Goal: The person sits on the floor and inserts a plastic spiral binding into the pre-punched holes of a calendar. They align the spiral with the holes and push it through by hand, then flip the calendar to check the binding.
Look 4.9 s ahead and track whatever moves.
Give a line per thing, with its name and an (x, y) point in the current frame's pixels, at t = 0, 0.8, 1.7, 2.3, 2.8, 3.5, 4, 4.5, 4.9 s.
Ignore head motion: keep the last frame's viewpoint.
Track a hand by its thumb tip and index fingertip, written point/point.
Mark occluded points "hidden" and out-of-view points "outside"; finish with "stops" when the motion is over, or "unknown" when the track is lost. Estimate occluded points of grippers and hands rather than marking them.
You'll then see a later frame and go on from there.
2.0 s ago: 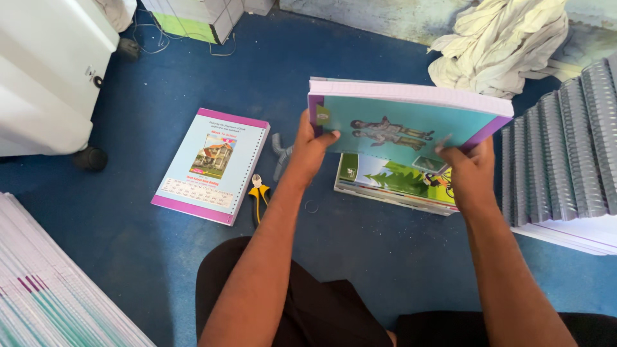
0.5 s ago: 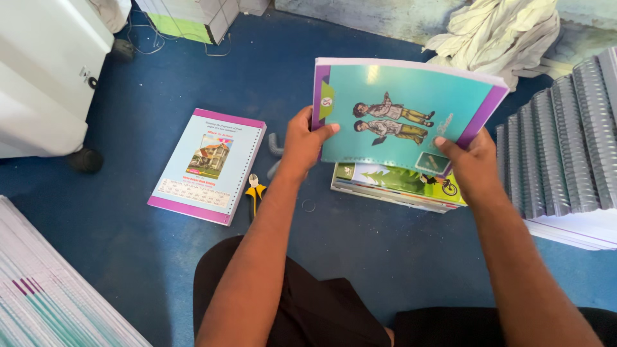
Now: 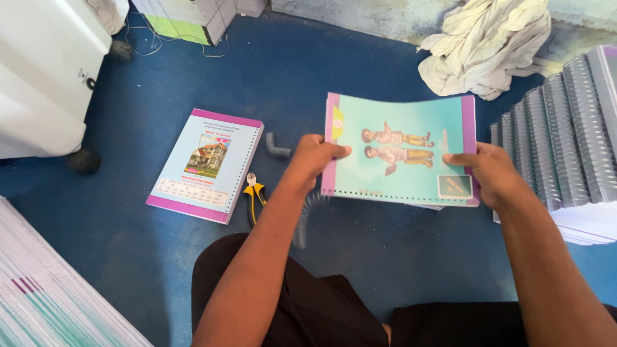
teal and purple punched calendar: (400, 149) (401, 163) stops
clear gray plastic spiral coil: (305, 216) (305, 216) (320, 228) (307, 238) (302, 228) (294, 235) (291, 224) (294, 224) (294, 216)
left hand: (348, 150)/(343, 147) (354, 164)/(333, 152) (329, 204)/(311, 174) (332, 196)/(322, 203) (333, 187)/(332, 195) (331, 202)/(328, 186) (325, 190)/(323, 194) (331, 192)/(326, 189) (329, 178)/(331, 185)
right hand: (448, 158)/(446, 152) (444, 173)/(456, 166) (475, 150)/(497, 141) (374, 204)/(373, 206) (339, 199)/(330, 205) (339, 190)/(327, 211) (333, 204)/(336, 198) (339, 186)/(332, 201) (332, 201)/(332, 201)

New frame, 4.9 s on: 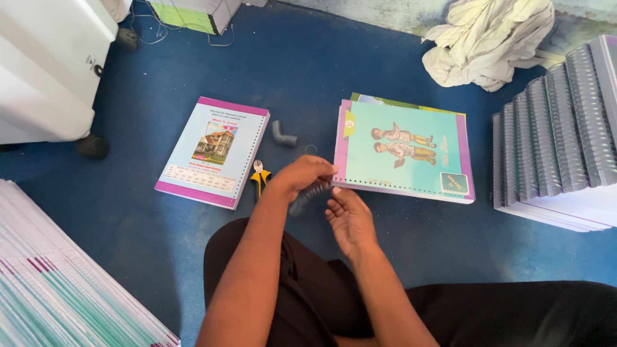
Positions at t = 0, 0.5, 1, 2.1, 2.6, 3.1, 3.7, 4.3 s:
left hand: (335, 167)/(336, 174) (325, 190)/(327, 172) (327, 182)/(325, 166) (336, 166)/(328, 172) (330, 169)/(326, 176) (335, 165)/(327, 171) (325, 174)/(324, 176) (328, 186)/(326, 168)
right hand: (338, 188)/(338, 189) (340, 179)/(335, 190) (345, 176)/(336, 183) (346, 177)/(337, 181) (343, 178)/(339, 176) (344, 173)/(342, 180) (336, 187)/(335, 188) (345, 179)/(336, 185)

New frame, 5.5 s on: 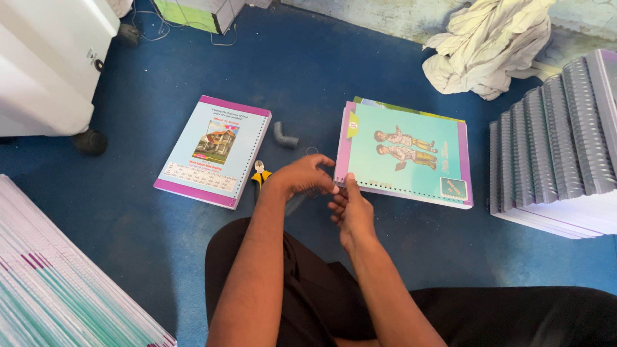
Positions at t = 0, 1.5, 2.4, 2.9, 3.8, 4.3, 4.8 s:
left hand: (335, 190)/(334, 165) (339, 171)/(332, 176) (336, 168)/(331, 176) (335, 182)/(327, 168) stops
right hand: (352, 176)/(338, 191) (346, 184)/(347, 182) (345, 183)/(345, 184) (354, 172)/(340, 192) (357, 172)/(339, 188) (353, 176)/(342, 180) (358, 170)/(341, 186)

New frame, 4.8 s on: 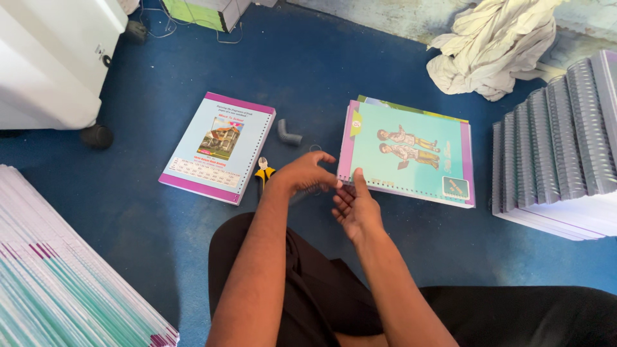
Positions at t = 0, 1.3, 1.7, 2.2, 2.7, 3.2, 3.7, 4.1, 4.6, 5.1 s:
left hand: (335, 186)/(332, 161) (336, 171)/(335, 173) (337, 185)/(335, 161) (337, 171)/(334, 173) (337, 188)/(336, 160) (339, 174)/(338, 171) (336, 186)/(336, 162) (341, 173)/(339, 178) (345, 165)/(344, 175) (343, 165)/(343, 170)
right hand: (360, 170)/(342, 185) (349, 184)/(352, 178) (355, 174)/(347, 184) (363, 180)/(349, 182) (365, 176)/(347, 190) (361, 179)/(349, 182) (361, 177)/(348, 183) (363, 174)/(349, 183) (365, 175)/(350, 180) (364, 167)/(348, 186)

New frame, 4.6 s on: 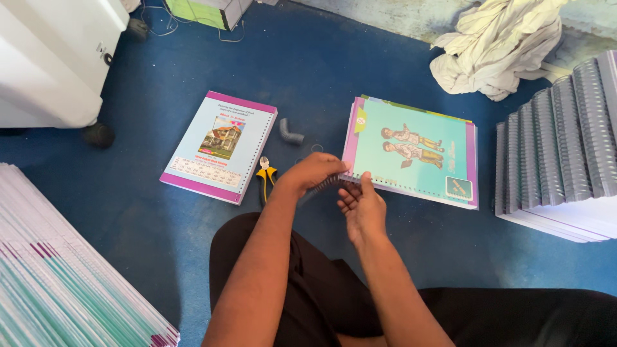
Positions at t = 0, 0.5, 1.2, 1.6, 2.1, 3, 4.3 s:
teal and purple punched calendar: (411, 151) (409, 151) (413, 154) (413, 154) (412, 155) (414, 151) (418, 138)
clear gray plastic spiral coil: (322, 185) (321, 185) (327, 180) (327, 177) (324, 178) (329, 172) (330, 169)
left hand: (347, 164)/(346, 174) (345, 163)/(345, 169) (348, 180)/(345, 191) (345, 179)/(337, 178) (348, 169)/(346, 174) stops
right hand: (367, 175)/(352, 179) (366, 166)/(350, 185) (389, 189)/(375, 194) (396, 187)/(381, 192) (399, 195)/(380, 196) (409, 204)/(390, 204) (385, 193)/(380, 200)

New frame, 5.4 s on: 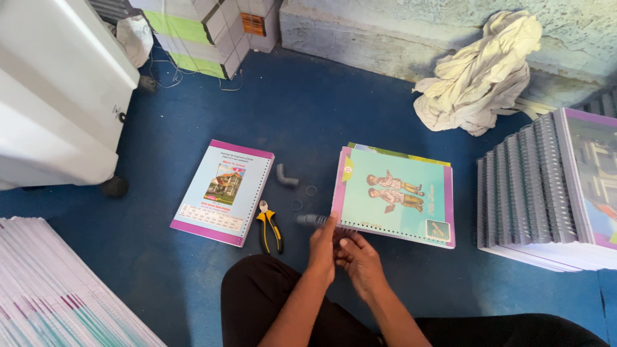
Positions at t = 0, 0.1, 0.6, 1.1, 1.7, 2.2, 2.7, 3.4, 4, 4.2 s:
left hand: (332, 217)/(341, 227) (332, 218)/(339, 222) (337, 214)/(333, 221) (335, 221)/(332, 219) (329, 218)/(332, 219) (337, 216)/(333, 221) (328, 219)/(325, 213) (334, 216)/(335, 221) (331, 217)/(325, 219) (330, 215)/(326, 218)
right hand: (345, 240)/(342, 233) (346, 238)/(343, 232) (346, 233)/(343, 231) (354, 225)/(346, 233) (358, 223)/(343, 230) (358, 221)/(346, 229) (359, 221)/(344, 227) (350, 225)/(355, 217) (352, 222)/(349, 220) (347, 228)/(351, 219)

